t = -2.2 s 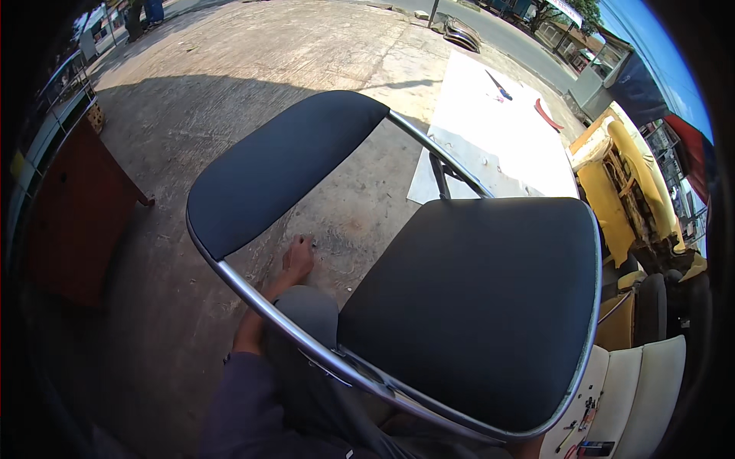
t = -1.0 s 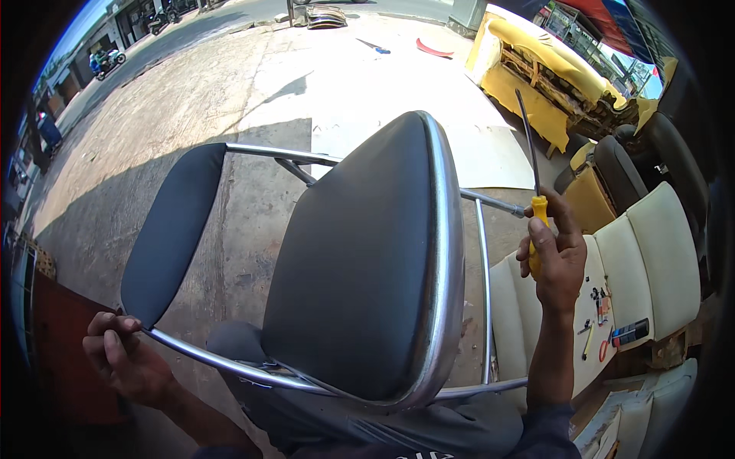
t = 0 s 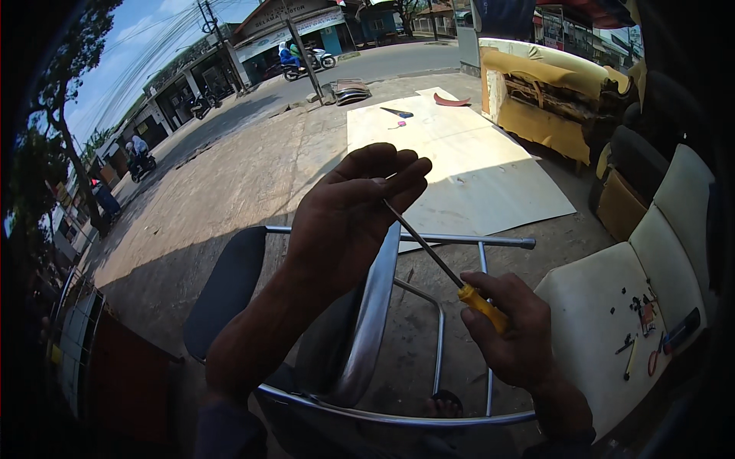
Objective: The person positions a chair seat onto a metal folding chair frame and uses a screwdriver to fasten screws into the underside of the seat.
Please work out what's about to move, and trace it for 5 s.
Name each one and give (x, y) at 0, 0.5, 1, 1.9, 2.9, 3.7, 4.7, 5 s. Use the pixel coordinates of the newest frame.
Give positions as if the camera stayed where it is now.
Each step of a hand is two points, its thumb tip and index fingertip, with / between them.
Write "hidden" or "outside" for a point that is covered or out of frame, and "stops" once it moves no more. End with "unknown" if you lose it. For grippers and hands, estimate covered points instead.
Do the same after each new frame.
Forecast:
metal folding chair with black seat: (362, 310) (362, 310) (362, 310) (322, 309) (316, 305) stops
yellow-handled screwdriver: (454, 279) (464, 267) (492, 289) (419, 374) (421, 355) (407, 374) (401, 368) (399, 379)
screw with washer: hidden (391, 168) (448, 229) (337, 366) (365, 338) (331, 350) (321, 360) (324, 355)
left hand: (382, 181)/(396, 150) (405, 173)/(415, 134) (311, 387)/(273, 279) (299, 380)/(248, 345) (294, 391)/(246, 343) (290, 392)/(264, 365) (292, 398)/(261, 368) (289, 393)/(258, 363)
right hand: (469, 313)/(470, 273) (469, 301)/(473, 270) (498, 316)/(501, 289) (448, 380)/(440, 361) (444, 361)/(441, 336) (434, 381)/(437, 360) (429, 373)/(428, 358) (433, 393)/(422, 379)

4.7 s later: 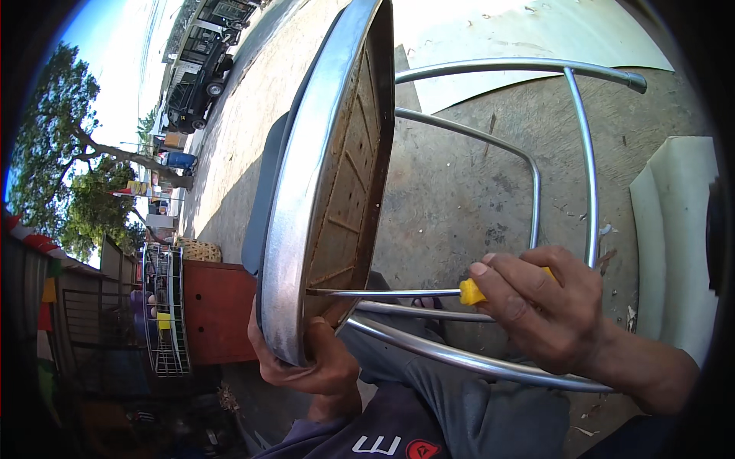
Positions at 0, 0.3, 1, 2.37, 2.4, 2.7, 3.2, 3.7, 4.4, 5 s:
metal folding chair with black seat: (342, 189) (342, 186) (344, 191) (344, 180) (346, 180) (335, 178) (321, 177) (320, 169) (310, 171) (310, 178)
yellow-handled screwdriver: (442, 293) (432, 316) (438, 318) (427, 309) (431, 309) (408, 307) (397, 286) (386, 281) (366, 268) (372, 284)
screw with washer: (308, 290) (304, 286) (308, 291) (289, 281) (290, 282) (273, 270) (259, 264) (248, 257) (243, 249) (248, 254)
left hand: (305, 327)/(265, 297) (302, 321)/(261, 291) (305, 322)/(261, 291) (296, 321)/(255, 293) (295, 321)/(254, 294) (283, 311)/(246, 284) (271, 301)/(238, 276) (271, 293)/(240, 257) (270, 290)/(239, 256) (271, 296)/(240, 264)
right hand: (488, 303)/(488, 279) (478, 354)/(474, 314) (484, 347)/(484, 315) (483, 334)/(486, 301) (485, 326)/(490, 290) (459, 339)/(455, 304) (457, 301)/(444, 267) (469, 275)/(426, 242) (435, 291)/(407, 241) (422, 298)/(386, 266)

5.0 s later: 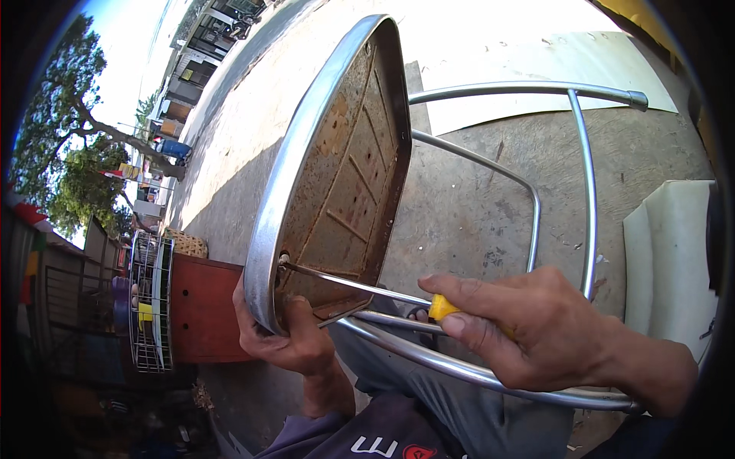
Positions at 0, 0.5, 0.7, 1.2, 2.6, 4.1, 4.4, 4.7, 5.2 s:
metal folding chair with black seat: (345, 189) (352, 182) (343, 187) (346, 180) (340, 188) (344, 174) (350, 165) (255, 126) (229, 186)
yellow-handled screwdriver: (411, 299) (417, 288) (408, 301) (411, 285) (408, 283) (436, 287) (436, 300) (469, 291) (520, 316)
left hand: (289, 305)/(257, 269) (296, 299)/(263, 262) (291, 303)/(261, 267) (293, 304)/(259, 266) (289, 306)/(257, 265) (153, 284)/(307, 291) (170, 258)/(320, 287) (168, 258)/(325, 278) (216, 256)/(315, 284)
right hand: (458, 314)/(425, 283) (474, 309)/(458, 259) (447, 333)/(426, 291) (469, 303)/(451, 258) (462, 286)/(424, 266) (489, 296)/(462, 283) (468, 304)/(459, 329) (511, 308)/(495, 275) (517, 292)/(520, 293)

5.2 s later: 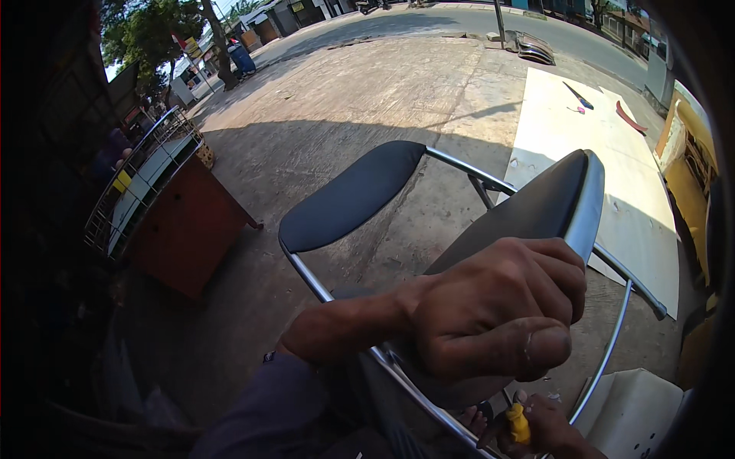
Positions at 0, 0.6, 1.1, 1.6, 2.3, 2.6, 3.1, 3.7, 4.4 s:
metal folding chair with black seat: (505, 229) (580, 240) (567, 270) (516, 266) (376, 198) (324, 180) (309, 183) (405, 202) (543, 182)
yellow-handled screwdriver: (514, 415) (524, 399) (492, 385) (520, 430) (531, 446) (523, 392) (537, 419) (563, 449) (560, 418)
small metal screw: hidden hidden hidden hidden hidden hidden (523, 409) (564, 436) hidden
left hand: (546, 328)/(509, 359) (533, 306)/(507, 363) (539, 287)/(488, 371) (469, 254)/(470, 326) (293, 256)/(328, 267) (232, 316)/(257, 319) (221, 331)/(240, 332) (231, 235)/(254, 226) (376, 2)/(381, 11)
right hand: (527, 399)/(518, 398) (532, 408)/(528, 398) (515, 426)/(508, 390) unknown

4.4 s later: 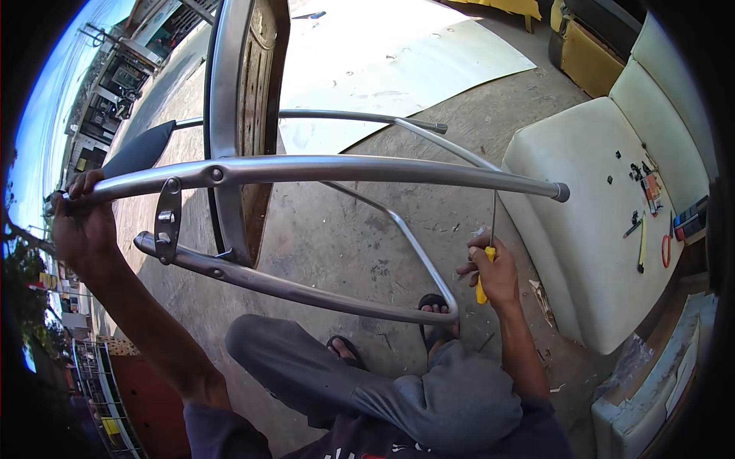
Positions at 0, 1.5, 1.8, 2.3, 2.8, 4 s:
metal folding chair with black seat: (247, 132) (264, 133) (276, 116) (231, 135) (246, 172) (325, 97)
yellow-handled screwdriver: (490, 247) (574, 242) (558, 223) (517, 272) (630, 273) (438, 232)
right hand: (474, 249)/(471, 247) (551, 232)/(548, 228) (541, 217)/(541, 214) (494, 276)/(490, 272) (588, 286)/(599, 282) (438, 236)/(429, 218)

